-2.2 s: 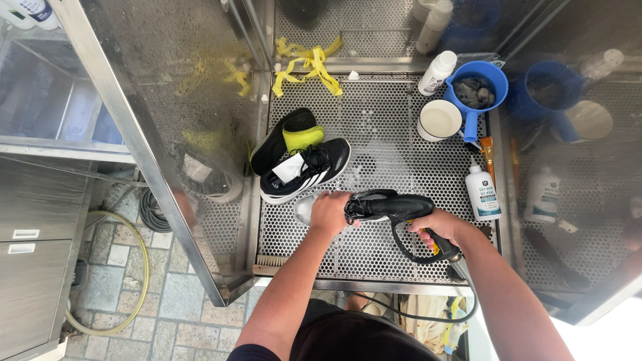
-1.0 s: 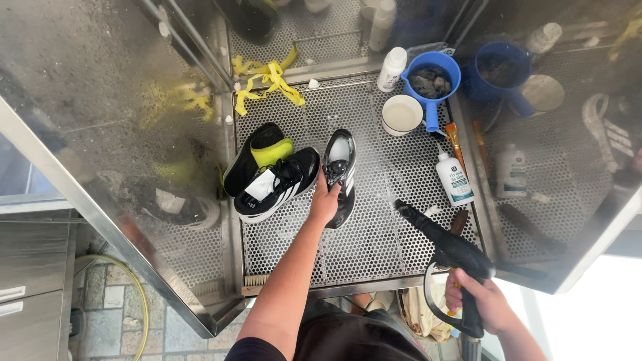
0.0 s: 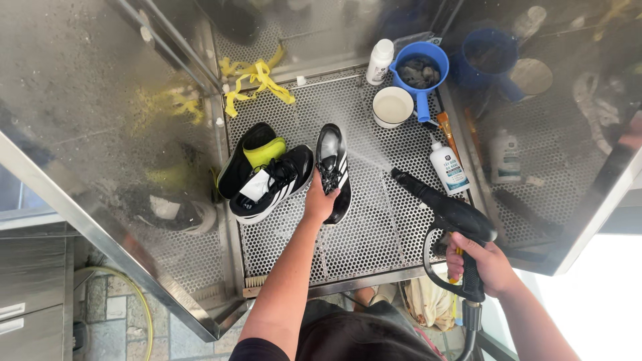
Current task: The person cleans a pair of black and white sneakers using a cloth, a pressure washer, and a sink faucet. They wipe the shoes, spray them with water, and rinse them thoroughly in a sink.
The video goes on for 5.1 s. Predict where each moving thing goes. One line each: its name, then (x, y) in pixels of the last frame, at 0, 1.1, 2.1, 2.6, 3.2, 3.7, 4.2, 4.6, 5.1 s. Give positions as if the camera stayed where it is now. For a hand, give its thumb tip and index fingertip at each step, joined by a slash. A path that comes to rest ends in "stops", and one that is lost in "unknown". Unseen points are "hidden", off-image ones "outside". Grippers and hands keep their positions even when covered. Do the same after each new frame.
black sneaker with white stripes: (333, 172) (314, 186) (326, 186) (325, 187) (347, 163) (367, 178) (393, 182) (385, 182) (385, 182)
black striped sneaker with white tag: (272, 183) (272, 183) (272, 183) (272, 183) (272, 183) (272, 183) (272, 183) (287, 187) (298, 173)
black pressure washer gun: (456, 216) (436, 236) (449, 234) (442, 241) (445, 249) (463, 252) (455, 258) (419, 251) (412, 251)
left hand: (338, 190)/(315, 164) (309, 188)/(306, 168) (319, 194)/(312, 182) (330, 201)/(324, 199) (323, 188)/(335, 167) (335, 180)/(339, 156) (375, 160)/(366, 142) (268, 201)/(258, 189) (296, 189)/(286, 180)
right hand: (456, 236)/(452, 253) (430, 257)/(432, 260) (446, 259)/(448, 266) (435, 263)/(432, 261) (438, 275)/(437, 271) (457, 279)/(455, 275) (444, 284)/(444, 277) (419, 278)/(418, 275) (416, 272)/(422, 282)

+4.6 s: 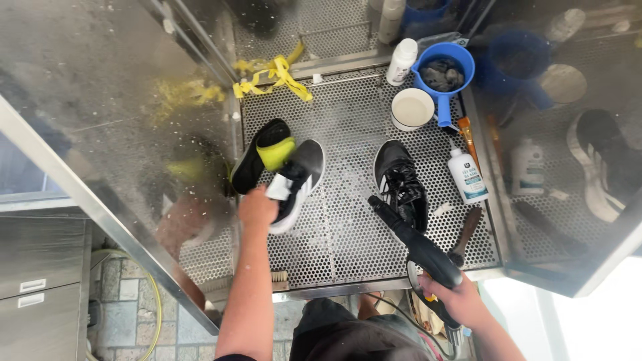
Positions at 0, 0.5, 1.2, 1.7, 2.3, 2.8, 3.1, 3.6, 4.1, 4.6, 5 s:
black striped sneaker with white tag: (295, 185) (307, 171) (305, 162) (312, 162) (314, 168) (314, 173) (303, 141) (324, 145) stops
black pressure washer gun: (426, 256) (420, 255) (434, 254) (426, 251) (443, 219) (444, 220) (432, 251) (426, 254) (406, 239) (415, 206) (419, 195)
left hand: (275, 197)/(266, 186) (304, 186)/(294, 177) (313, 176)/(296, 170) (313, 179)/(300, 165) (306, 191)/(304, 172) (300, 179)/(303, 175) (325, 159)/(305, 144) (312, 163)/(306, 143) (317, 167)/(308, 150) stops
right hand: (425, 282)/(425, 279) (423, 277)/(428, 288) (432, 285)/(433, 292) (427, 272)/(434, 283) (442, 243)/(446, 254) (438, 249)/(433, 245) (423, 278)/(421, 271) (423, 280)/(428, 287) (400, 264)/(407, 270) (407, 234)/(411, 239) (408, 225)/(412, 227)

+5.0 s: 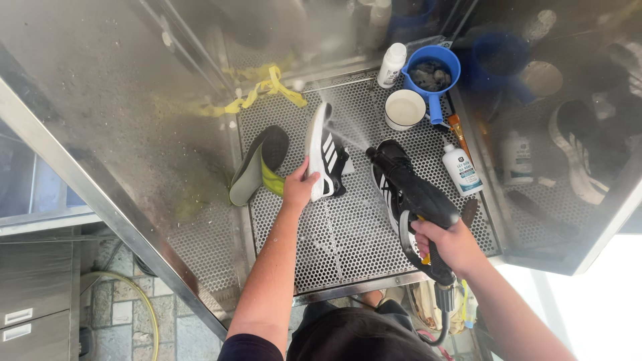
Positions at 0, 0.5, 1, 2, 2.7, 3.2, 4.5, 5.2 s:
black striped sneaker with white tag: (326, 151) (328, 171) (316, 184) (326, 211) (326, 211) (326, 210) (330, 211) (317, 196)
black pressure washer gun: (423, 199) (425, 227) (384, 244) (379, 223) (380, 223) (379, 223) (442, 231) (466, 193)
left hand: (318, 175)/(307, 159) (306, 190)/(308, 179) (320, 193)/(322, 181) (335, 227)/(327, 194) (335, 226)/(327, 194) (335, 225)/(327, 193) (326, 222)/(317, 205) (306, 186)/(321, 192)
right hand: (414, 228)/(418, 230) (421, 253)/(420, 259) (383, 273)/(388, 274) (371, 240)/(384, 244) (372, 241)/(386, 246) (372, 243)/(387, 248) (449, 263)/(436, 240) (472, 209)/(496, 203)

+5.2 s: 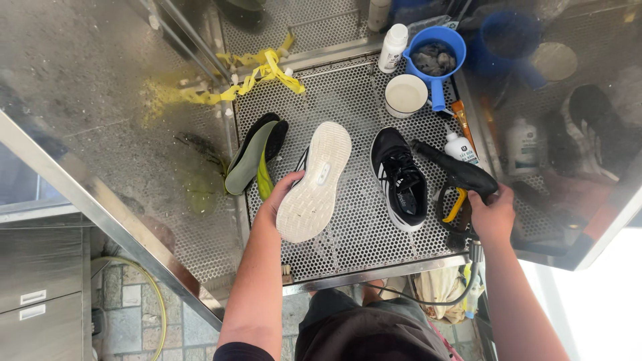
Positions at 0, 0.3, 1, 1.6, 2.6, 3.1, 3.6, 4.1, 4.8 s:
black sneaker with white stripes: (399, 178) (399, 178) (346, 236) (339, 236) (361, 232) (370, 239) (357, 295) outside (7, 254)
black striped sneaker with white tag: (314, 182) (315, 180) (326, 158) (340, 188) (381, 198) (385, 204) (330, 240) outside outside
black pressure washer gun: (466, 178) (452, 166) (452, 166) (452, 166) (452, 166) (452, 166) (452, 166) hidden hidden
black and lime-green insole: (267, 164) (267, 164) (267, 164) (267, 164) (289, 150) (286, 167) (217, 219) hidden hidden
grey-green and black insole: (249, 158) (249, 158) (249, 158) (249, 150) (278, 166) (273, 168) (203, 220) hidden hidden
left hand: (303, 172)/(318, 177) (303, 170)/(321, 174) (321, 174)/(305, 146) (284, 159)/(254, 145) (281, 162)/(270, 154) (290, 202)/(271, 192) (225, 351)/(254, 328) outside outside
right hand: (473, 194)/(497, 188) (444, 203)/(460, 186) (393, 249)/(386, 242) (372, 221)/(363, 201) (397, 239)/(402, 220) (406, 235)/(414, 230) (416, 266)/(404, 252) outside/(200, 350) (11, 233)/(15, 222)

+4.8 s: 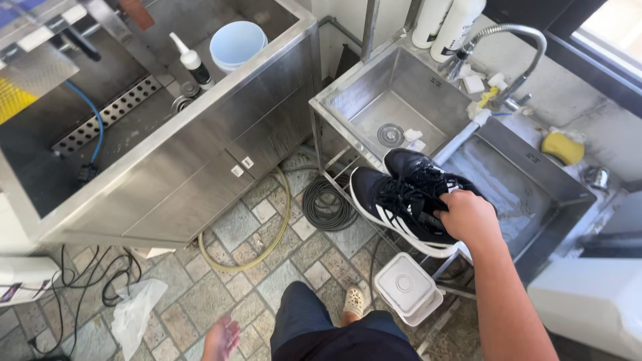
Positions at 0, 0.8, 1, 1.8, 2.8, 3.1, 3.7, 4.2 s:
black sneaker with white stripes: (399, 211) (386, 115) (383, 113) (377, 111) (375, 125) (370, 119) (368, 108) (384, 108)
black striped sneaker with white tag: (431, 183) (402, 95) (398, 94) (395, 96) (380, 106) stops
chrome flexible sink faucet: (512, 35) (512, 35) (512, 35) (512, 35) (512, 35) (512, 35) (458, 72) (446, 37)
left hand: (229, 310)/(235, 310) (319, 104)/(317, 102) (335, 91)/(335, 90) (372, 111)/(367, 106) (356, 113)/(354, 115) (357, 107)/(349, 105) (365, 100)/(364, 92) (351, 95)/(350, 90)
right hand: (437, 215)/(441, 206) (401, 98)/(401, 95) (400, 97)/(400, 95) (402, 99)/(404, 94) (386, 109)/(384, 105) (382, 105)/(379, 99) (458, 80)/(466, 71) (415, 61)/(428, 51)

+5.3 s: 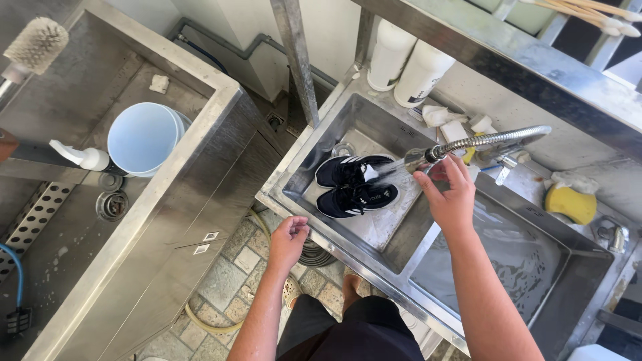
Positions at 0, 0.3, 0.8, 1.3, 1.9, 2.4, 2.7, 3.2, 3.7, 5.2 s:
chrome flexible sink faucet: (481, 139) (488, 145) (537, 127) (537, 127) hidden hidden hidden hidden hidden hidden
left hand: (307, 228)/(306, 219) (307, 233)/(306, 225) (320, 280)/(322, 274) outside outside outside outside outside outside outside
right hand: (413, 175)/(434, 157) (411, 179)/(434, 151) (448, 284)/(463, 269) outside outside outside outside outside outside outside

